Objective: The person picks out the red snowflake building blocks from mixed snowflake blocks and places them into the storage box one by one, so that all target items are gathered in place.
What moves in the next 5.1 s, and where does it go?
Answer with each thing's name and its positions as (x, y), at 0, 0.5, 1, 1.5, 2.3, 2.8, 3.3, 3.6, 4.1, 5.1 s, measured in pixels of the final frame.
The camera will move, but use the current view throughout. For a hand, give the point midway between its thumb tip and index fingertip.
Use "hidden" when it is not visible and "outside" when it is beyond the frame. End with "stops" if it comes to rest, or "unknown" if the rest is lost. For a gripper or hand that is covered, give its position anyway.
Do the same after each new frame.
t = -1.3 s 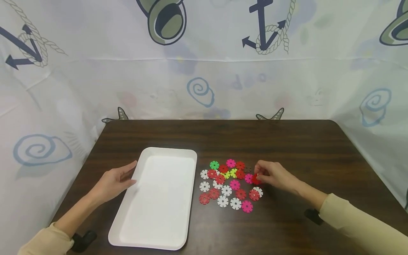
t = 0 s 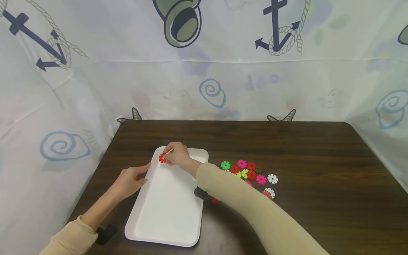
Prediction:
red snowflake block: (266, 195) (266, 195) (266, 195) (266, 195) (266, 195) (266, 195) (266, 195) (265, 195) (265, 194) (187, 170)
right hand: (159, 156) (161, 161) (162, 161) (160, 159) (213, 152) (249, 165) (259, 187) (260, 191) (260, 192) (183, 168)

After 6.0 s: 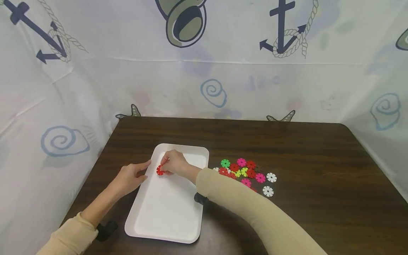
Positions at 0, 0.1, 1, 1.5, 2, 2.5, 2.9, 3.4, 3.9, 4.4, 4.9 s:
right hand: (156, 167) (157, 169) (158, 171) (155, 164) (182, 152) (205, 152) (226, 151) (244, 151) (246, 156) (245, 159) (245, 161)

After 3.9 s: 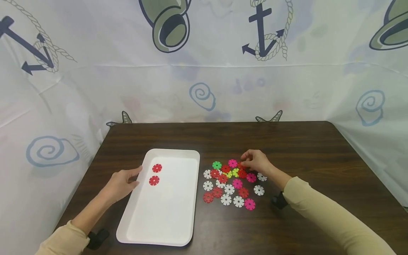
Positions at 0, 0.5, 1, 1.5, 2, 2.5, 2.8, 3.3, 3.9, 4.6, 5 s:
red snowflake block: (242, 165) (241, 165) (241, 166) (242, 164) (227, 163) (195, 168) (177, 176) (161, 186) (150, 193) stops
right hand: (236, 161) (236, 164) (235, 165) (237, 162) (223, 161) (191, 166) (172, 173) (156, 183) (145, 190) stops

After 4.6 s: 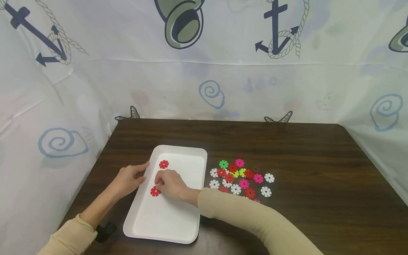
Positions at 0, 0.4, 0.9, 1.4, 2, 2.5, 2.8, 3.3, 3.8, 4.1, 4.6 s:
red snowflake block: (249, 174) (249, 174) (249, 174) (249, 174) (249, 174) (249, 174) (249, 174) (249, 174) (249, 174) (247, 174) (229, 174)
right hand: (152, 185) (153, 185) (163, 179) (195, 170) (231, 166) (243, 169) (243, 171) (242, 172) (242, 172) (240, 172) (223, 171)

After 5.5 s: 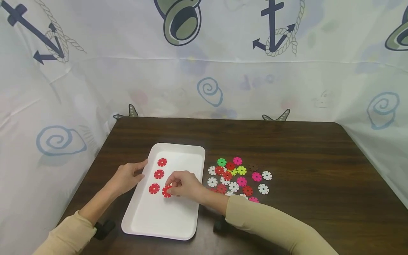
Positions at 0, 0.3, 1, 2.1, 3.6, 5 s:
red snowflake block: (167, 192) (158, 196) (148, 202) stops
right hand: (162, 189) (153, 193) (142, 200) (147, 197) (208, 174) (242, 187)

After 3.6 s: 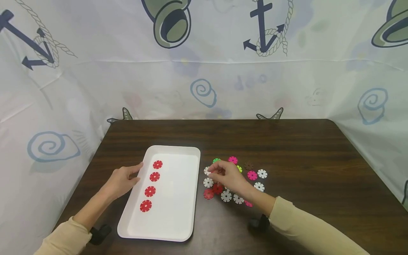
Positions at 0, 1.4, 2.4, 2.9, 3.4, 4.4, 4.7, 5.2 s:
red snowflake block: (243, 189) (243, 189) (243, 189) (243, 190) (224, 188) (162, 209) (150, 218) (144, 221)
right hand: (203, 174) (237, 186) (238, 189) (237, 188) (219, 186) (156, 207) (144, 216) (138, 219)

